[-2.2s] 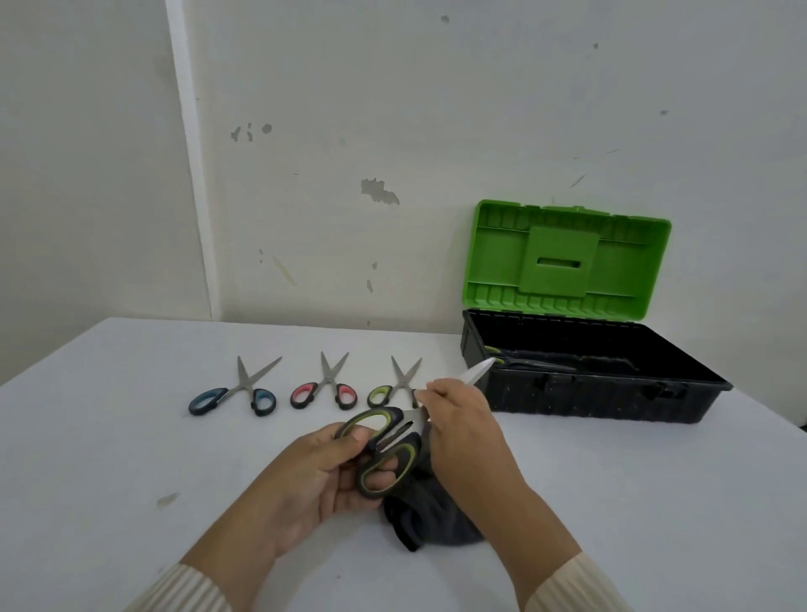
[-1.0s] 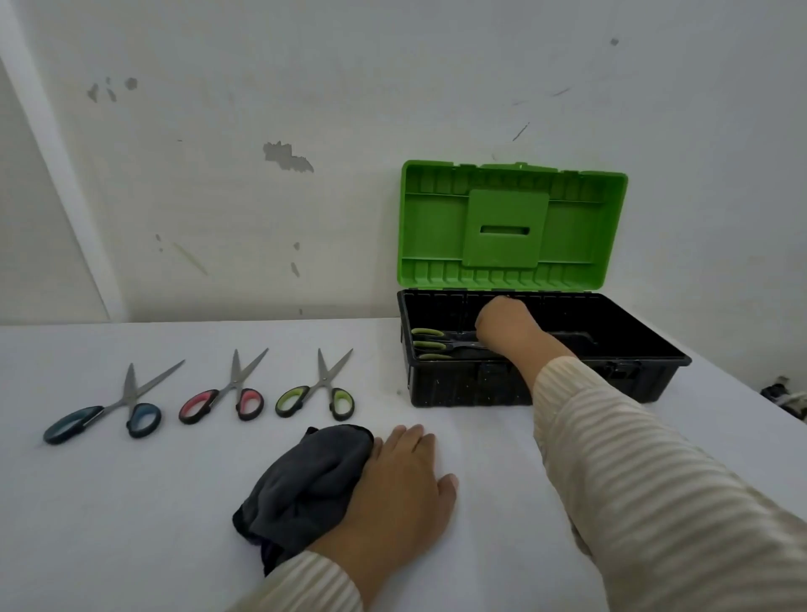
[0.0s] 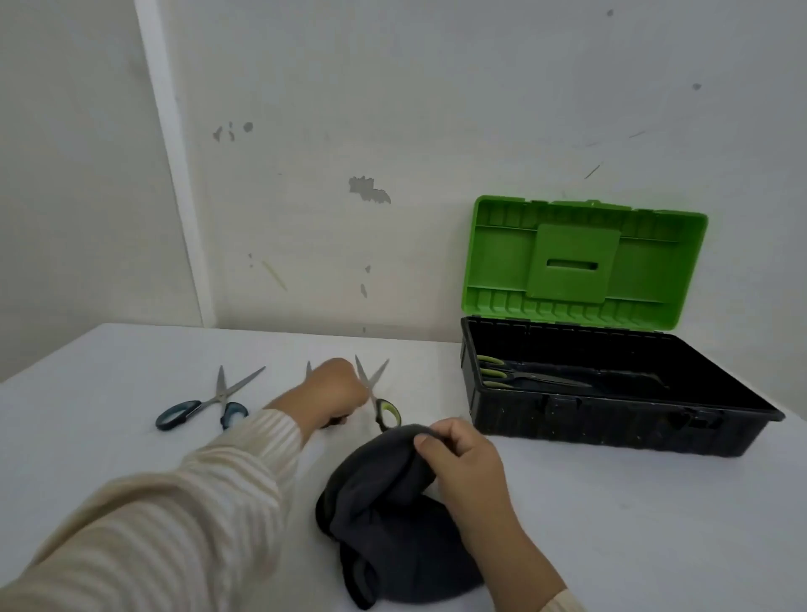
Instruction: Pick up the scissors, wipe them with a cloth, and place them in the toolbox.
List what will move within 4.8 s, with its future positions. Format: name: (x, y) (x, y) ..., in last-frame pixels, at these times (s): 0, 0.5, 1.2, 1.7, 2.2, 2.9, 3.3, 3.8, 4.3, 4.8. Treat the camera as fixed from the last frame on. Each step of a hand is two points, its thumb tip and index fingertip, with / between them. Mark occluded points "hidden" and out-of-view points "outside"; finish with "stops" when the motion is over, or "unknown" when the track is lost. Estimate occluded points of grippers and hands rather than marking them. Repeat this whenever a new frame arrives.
small green-handled scissors: (369, 390) (299, 438) (322, 484) (330, 493) (332, 499) (323, 488) (318, 481) (338, 434) (295, 444) (331, 476)
dark gray cloth: (393, 517) (334, 562) (318, 570) (337, 571) (378, 546) (354, 564) (361, 549) (339, 558) (346, 541) (329, 562)
left hand: (351, 393)/(356, 403) (299, 458)/(301, 444) (320, 493)/(307, 514) (330, 498)/(314, 526) (330, 503)/(307, 533) (322, 489)/(298, 519) (318, 487)/(297, 522) (274, 423)/(309, 438) (291, 449)/(306, 463) (319, 504)/(327, 509)
right hand: (416, 437)/(418, 447) (337, 460)/(336, 450) (351, 459)/(326, 449) (358, 465)/(346, 468) (410, 431)/(398, 425) (370, 452)/(357, 445) (409, 431)/(392, 416) (352, 461)/(348, 483) (391, 463)/(363, 441) (340, 472)/(333, 469)

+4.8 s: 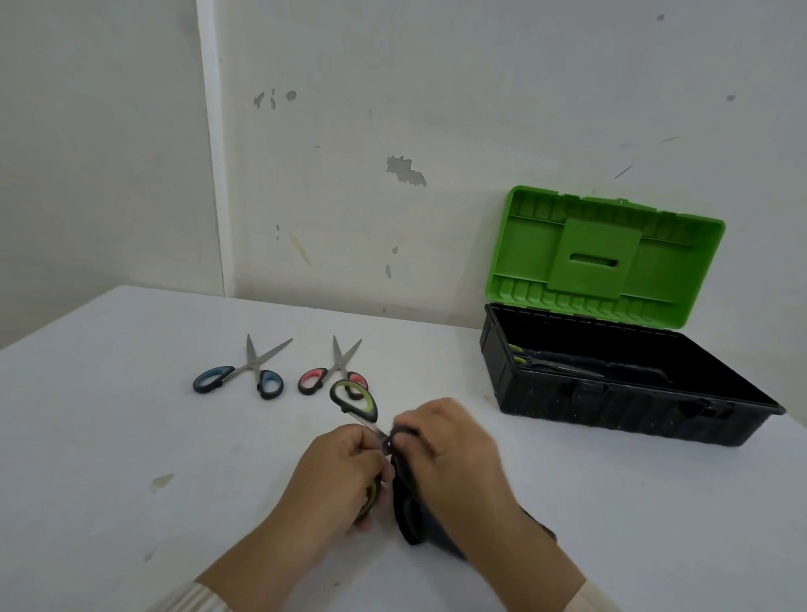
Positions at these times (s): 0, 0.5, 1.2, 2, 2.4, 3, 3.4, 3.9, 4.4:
small green-handled scissors: (385, 440) (385, 437) (389, 436) (371, 402) (370, 429) (391, 441) (399, 452) (389, 444) (402, 455)
dark gray cloth: (421, 507) (416, 512) (427, 512) (446, 509) (455, 498) (423, 512) (461, 497) (419, 514) (465, 497)
left hand: (374, 465)/(384, 469) (373, 462)/(388, 469) (368, 456)/(383, 460) (367, 417)/(356, 403) (369, 431)/(366, 446) (383, 443)/(383, 461) (391, 447)/(388, 466) (383, 445)/(382, 463) (394, 452)/(388, 474)
right hand: (400, 435)/(391, 432) (407, 437)/(393, 436) (412, 425)/(402, 421) (414, 424)/(409, 447) (447, 409)/(437, 412) (405, 423)/(389, 416) (464, 394)/(447, 384) (404, 433)/(388, 427) (472, 396)/(455, 380)

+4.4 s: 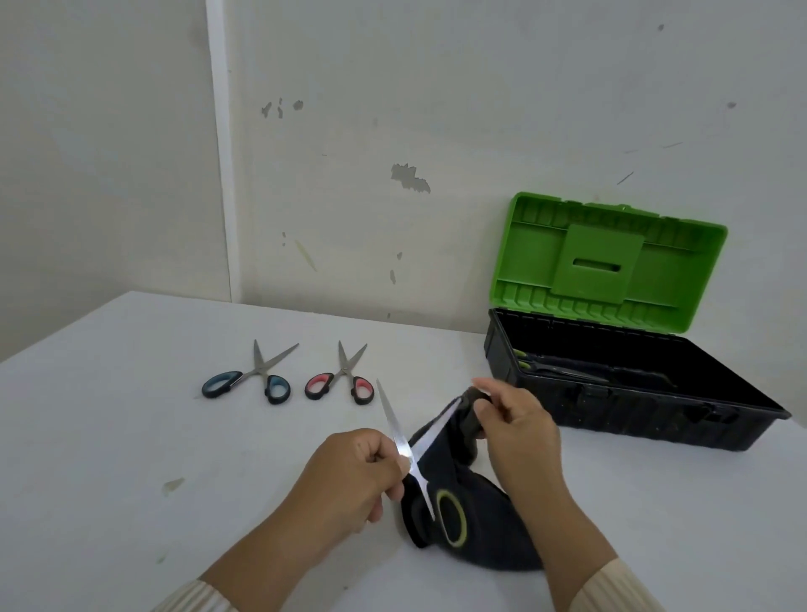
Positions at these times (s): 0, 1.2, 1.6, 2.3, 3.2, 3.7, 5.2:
small green-handled scissors: (410, 459) (391, 450) (391, 446) (393, 444) (395, 440) (325, 398) (454, 401)
dark gray cloth: (472, 501) (462, 499) (421, 515) (461, 504) (463, 499) (433, 506) (455, 477)
left hand: (402, 456)/(396, 477) (373, 438)/(385, 460) (386, 446)/(399, 465) (381, 441)/(388, 462) (379, 433)/(387, 462) (320, 405)/(336, 409) (437, 452)/(447, 444)
right hand: (478, 401)/(462, 385) (470, 410)/(463, 385) (404, 440)/(388, 436) (455, 406)/(440, 408) (492, 395)/(482, 387) (436, 440)/(419, 433) (444, 394)/(442, 416)

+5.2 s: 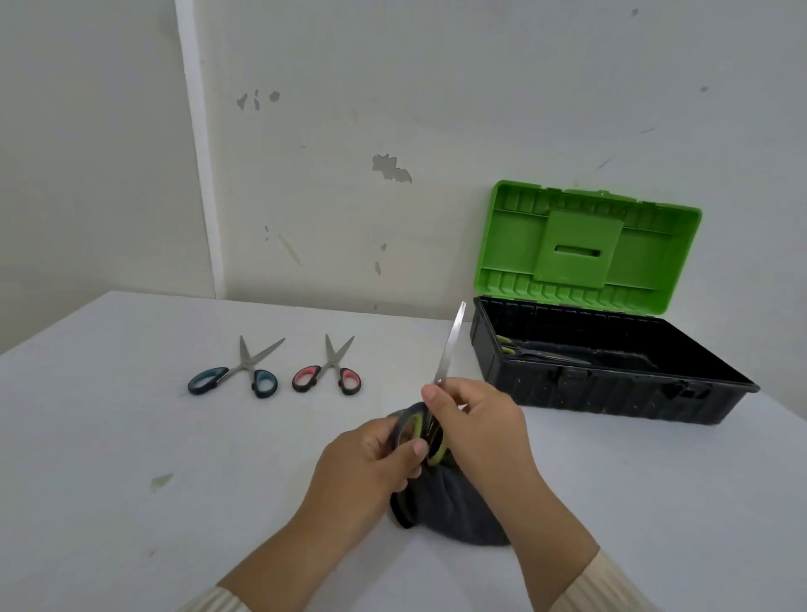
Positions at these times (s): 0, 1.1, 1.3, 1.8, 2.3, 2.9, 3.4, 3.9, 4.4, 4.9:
small green-handled scissors: (436, 387) (614, 346) (606, 355) (621, 361) stops
red-handled scissors: (333, 362) (333, 362) (333, 362) (333, 362) (333, 364) (337, 367) (362, 405) (396, 441) (400, 439) (399, 434)
dark gray cloth: (448, 497) (448, 497) (448, 497) (448, 497) (428, 479) (430, 469) (425, 480) (431, 498) stops
left hand: (421, 438)/(431, 430) (584, 433)/(558, 399) (583, 432)/(557, 400) (531, 400)/(550, 384) (309, 384)/(316, 374) (338, 399)/(349, 391) (358, 406)/(372, 423) (393, 443)/(388, 472) (396, 437)/(380, 475) (396, 436)/(379, 475)
right hand: (427, 381)/(426, 403) (627, 346)/(626, 353) (624, 360)/(619, 362) (578, 354)/(563, 349) (429, 417)/(439, 426) (428, 418)/(429, 400) (419, 421)/(412, 405) (411, 411)/(401, 415) (419, 409)/(417, 407) (416, 409)/(407, 402)

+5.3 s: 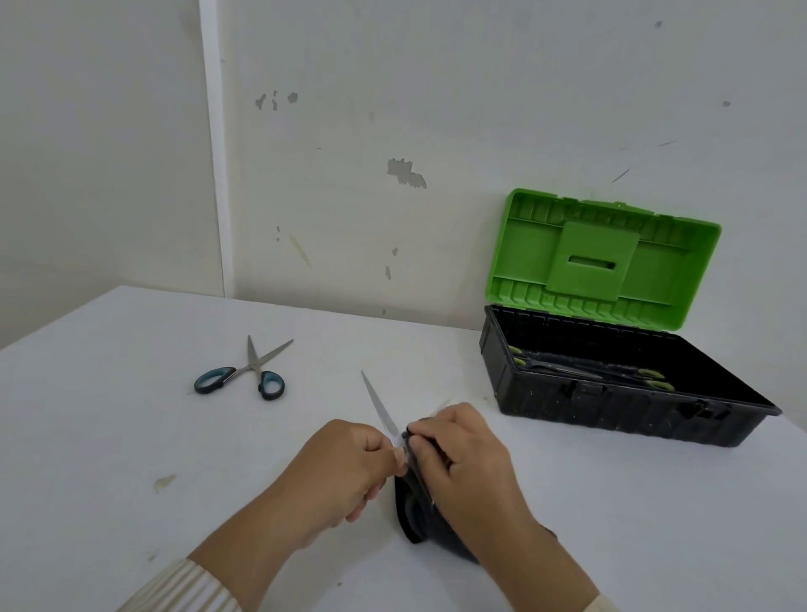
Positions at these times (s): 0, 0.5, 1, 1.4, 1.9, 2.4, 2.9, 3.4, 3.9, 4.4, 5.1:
red-handled scissors: (403, 445) (403, 441) (396, 416) (381, 429) (403, 440) (409, 445) (402, 441) (405, 440) (403, 414) (393, 424) (404, 439)
dark gray cloth: (426, 511) (462, 502) (439, 505) (462, 499) (436, 514) (462, 503) (426, 517) (429, 514) (457, 501) (448, 506) (424, 507)
left hand: (403, 447)/(387, 483) (397, 441)/(404, 467) (382, 415)/(388, 418) (373, 425)/(382, 436) (399, 462)/(409, 459) (393, 460)/(406, 455) (395, 461)/(408, 458) (395, 460)/(410, 457) (381, 436)/(400, 417) (388, 431)/(392, 442) (407, 441)/(403, 465)
right hand: (418, 433)/(409, 427) (475, 420)/(457, 418) (427, 428)/(436, 466) (480, 419)/(473, 405) (421, 443)/(404, 437) (477, 407)/(465, 399) (412, 446)/(390, 444) (423, 435)/(407, 444) (471, 384)/(436, 425) (442, 436)/(442, 460) (419, 442)/(404, 435)

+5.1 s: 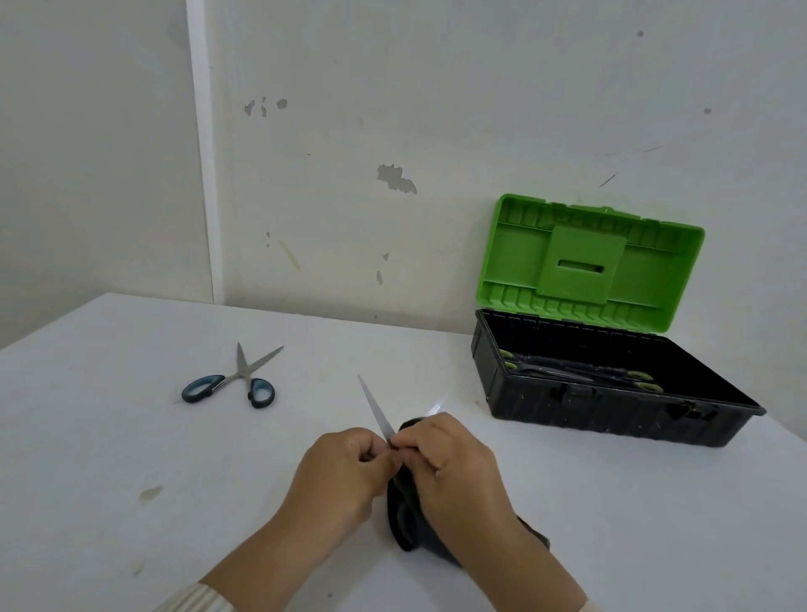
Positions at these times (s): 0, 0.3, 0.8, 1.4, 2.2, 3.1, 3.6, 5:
red-handled scissors: (395, 445) (392, 445) (395, 446) (401, 458) (393, 417) (395, 445) (403, 453) (395, 443)
dark gray cloth: (416, 514) (414, 509) (415, 510) (443, 514) (440, 520) (425, 518) (442, 513) (459, 500)
left hand: (398, 447)/(394, 472) (390, 446)/(383, 468) (392, 449)/(384, 472) (395, 454)/(383, 477) (384, 428)/(390, 429) (379, 462)/(400, 463) (382, 464)/(404, 465) (374, 456)/(393, 456)
right hand: (410, 448)/(395, 442) (408, 447)/(393, 438) (409, 447)/(392, 443) (435, 422)/(424, 413) (416, 443)/(423, 466) (412, 451)/(392, 448) (430, 425)/(416, 421) (488, 405)/(479, 400)

